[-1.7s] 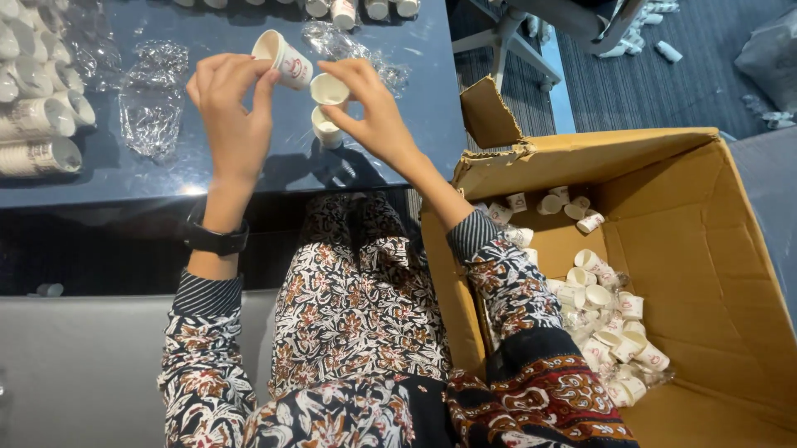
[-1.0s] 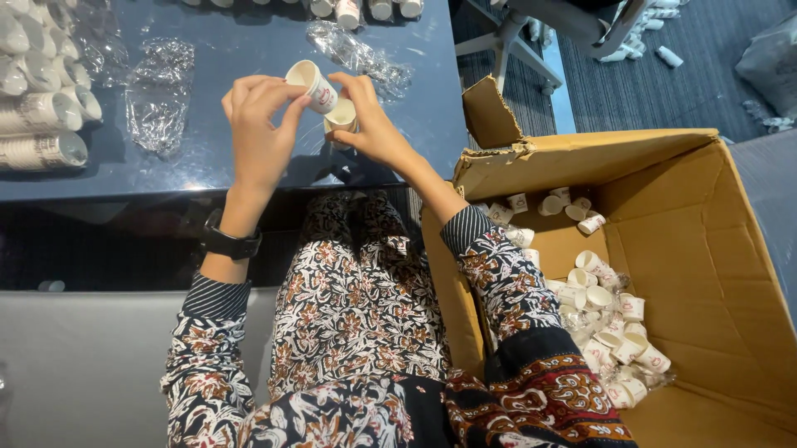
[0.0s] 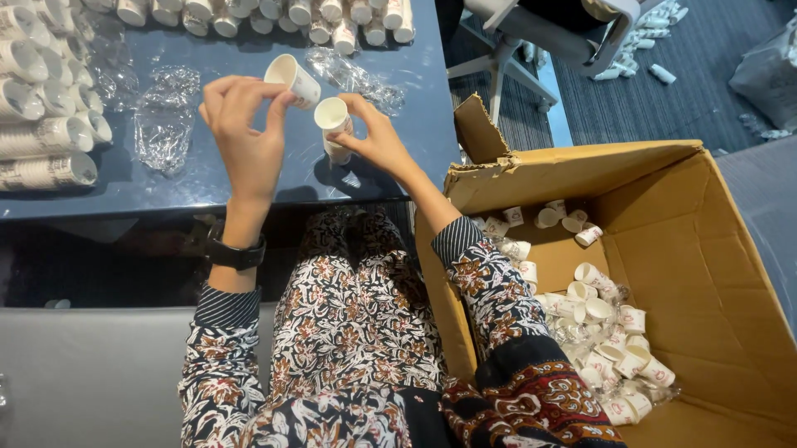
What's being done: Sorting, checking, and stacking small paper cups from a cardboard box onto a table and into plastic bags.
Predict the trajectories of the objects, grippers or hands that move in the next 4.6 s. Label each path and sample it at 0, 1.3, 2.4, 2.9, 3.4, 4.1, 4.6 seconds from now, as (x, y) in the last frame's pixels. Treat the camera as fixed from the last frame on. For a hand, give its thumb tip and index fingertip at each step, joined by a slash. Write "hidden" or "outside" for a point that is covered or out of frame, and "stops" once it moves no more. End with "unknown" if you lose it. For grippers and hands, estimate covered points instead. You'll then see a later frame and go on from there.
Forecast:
stack of white paper cups: (336, 139) (346, 138) (355, 129) (349, 130) (321, 132) (337, 129) (324, 130)
small printed paper cup: hidden hidden (490, 279) (501, 281) (318, 119) hidden hidden
left hand: (297, 101)/(289, 97) (360, 157)/(340, 121) (362, 162)/(353, 124) (359, 159)/(334, 109) (341, 151)/(320, 125) (356, 150)/(335, 131) (346, 150)/(322, 128)
right hand: (330, 142)/(334, 105) (602, 219)/(598, 215) (490, 289)/(486, 281) (512, 277)/(513, 276) (331, 135)/(328, 128) (470, 273)/(464, 261) (533, 213)/(531, 185)

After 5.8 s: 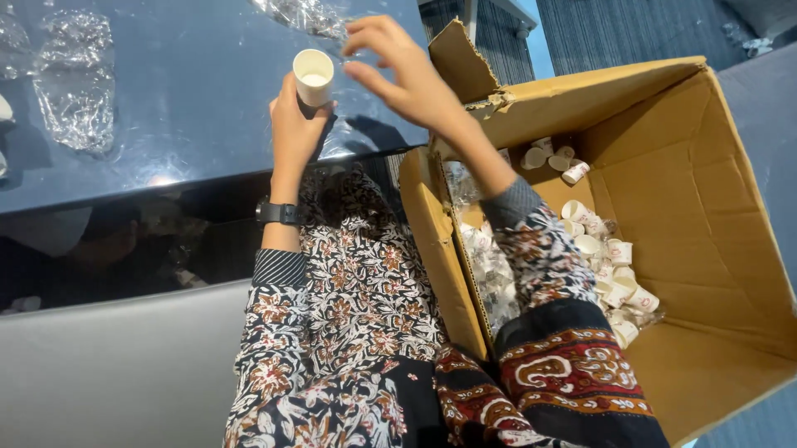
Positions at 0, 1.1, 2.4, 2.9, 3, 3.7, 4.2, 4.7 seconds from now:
few nested paper cups: hidden hidden (535, 115) (318, 64) (316, 54) hidden hidden hidden
right hand: (352, 74)/(352, 59) (480, 226)/(480, 227) (555, 104)/(555, 95) (319, 43)/(315, 33) (316, 34)/(311, 24) (546, 100)/(532, 100) (446, 191)/(448, 189) (434, 49)/(435, 15)

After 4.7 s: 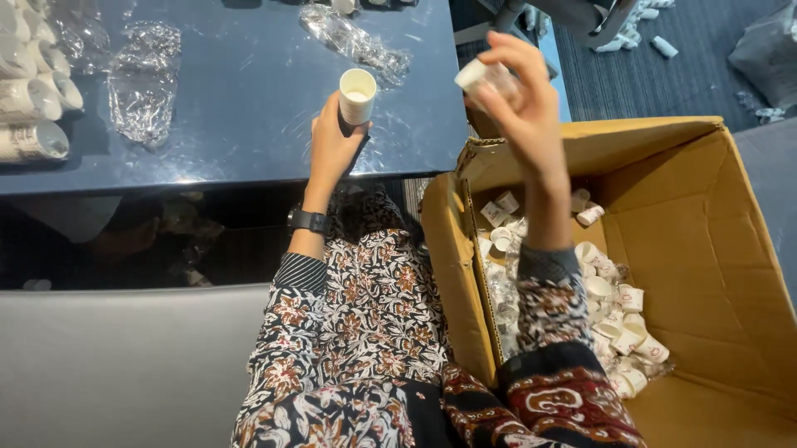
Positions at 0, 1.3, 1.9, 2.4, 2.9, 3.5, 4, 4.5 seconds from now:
few nested paper cups: hidden hidden (477, 216) (480, 216) (483, 215) (485, 219) (487, 223) (374, 54)
right hand: (482, 91)/(488, 61) (471, 219)/(474, 220) (484, 211)/(484, 202) (469, 202)/(470, 195) (480, 210)/(480, 206) (473, 213)/(479, 212) (497, 215)/(492, 208) (398, 43)/(385, 24)

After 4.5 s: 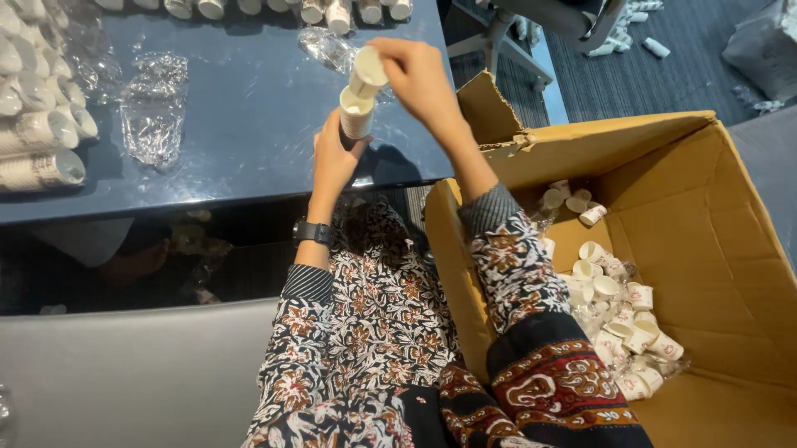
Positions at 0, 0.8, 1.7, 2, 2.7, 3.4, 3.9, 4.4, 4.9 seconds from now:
small printed paper cup: hidden hidden (423, 93) (351, 102) hidden hidden hidden hidden hidden
pair of small paper cups: hidden hidden hidden hidden hidden (540, 182) (368, 106) (367, 89) hidden
right hand: (390, 59)/(375, 42) (463, 233)/(463, 233) (419, 102)/(425, 63) (345, 114)/(344, 73) (485, 241)/(479, 224) (519, 199)/(543, 181) (365, 133)/(362, 108) (347, 109)/(366, 63) (317, 83)/(345, 79)

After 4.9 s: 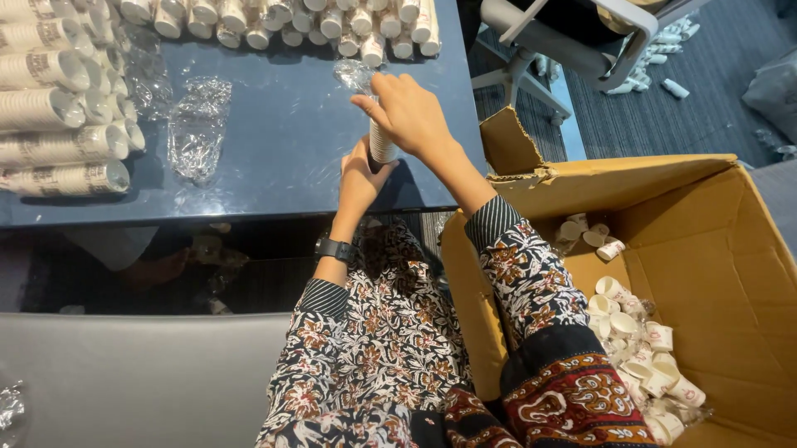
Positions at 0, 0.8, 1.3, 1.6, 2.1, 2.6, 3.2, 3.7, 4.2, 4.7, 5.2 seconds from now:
stack of white paper cups: (381, 137) (384, 134) (384, 138) (378, 132) (376, 137) (366, 166) (374, 129) (374, 135) (371, 128) (343, 116) (355, 107)
clear plastic sleeve bag: (198, 129) (198, 129) (198, 129) (198, 129) (198, 129) (198, 129) (198, 129) (256, 146) (251, 135) (286, 143) (266, 149)
small printed paper cup: hidden hidden hidden (519, 227) (389, 94) hidden hidden hidden hidden hidden hidden
left hand: (396, 161)/(379, 136) (395, 163)/(379, 135) (396, 166)/(380, 138) (391, 163)/(374, 135) (391, 164)/(372, 136) (383, 165)/(370, 140) (350, 162)/(345, 132) (227, 184)/(242, 159) (294, 145)/(287, 148) (342, 146)/(337, 149) (316, 142)/(314, 141)
right hand: (354, 105)/(378, 101) (484, 275)/(485, 267) (461, 263)/(463, 264) (510, 237)/(524, 222) (405, 128)/(382, 104) (374, 163)/(339, 122) (364, 154)/(379, 99) (362, 159)/(385, 97) (363, 157)/(381, 95) (361, 144)/(368, 132) (364, 130)/(371, 101)

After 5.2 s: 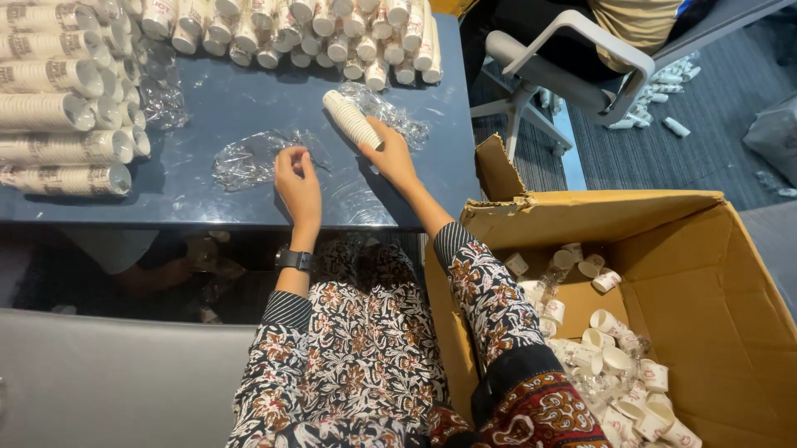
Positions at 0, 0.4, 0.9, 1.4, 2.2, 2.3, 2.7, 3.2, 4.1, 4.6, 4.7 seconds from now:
stack of white paper cups: (352, 122) (335, 134) (328, 156) (319, 150) (306, 137) (305, 135) (318, 139) (321, 148) (329, 121) (340, 99) (339, 96)
clear plastic sleeve bag: (259, 159) (244, 147) (244, 147) (241, 94) (197, 100) (203, 87) (281, 70) (286, 87) (321, 102) (337, 109) (336, 115)
left hand: (310, 154)/(308, 153) (289, 148)/(289, 142) (281, 147)/(284, 138) (291, 147)/(292, 144) (274, 120)/(263, 105) (285, 126)/(280, 107) (334, 160)/(321, 142) (299, 170)/(285, 150) (320, 143)/(319, 149) (316, 102)/(308, 103) (307, 96)/(303, 99)
right hand: (360, 145)/(369, 117) (370, 144)/(353, 127) (355, 157)/(344, 146) (343, 150)/(334, 141) (341, 159)/(319, 131) (338, 164)/(321, 127) (334, 179)/(327, 126) (362, 127)/(353, 151) (351, 137)/(345, 135) (377, 98)/(375, 89) (377, 88)/(373, 80)

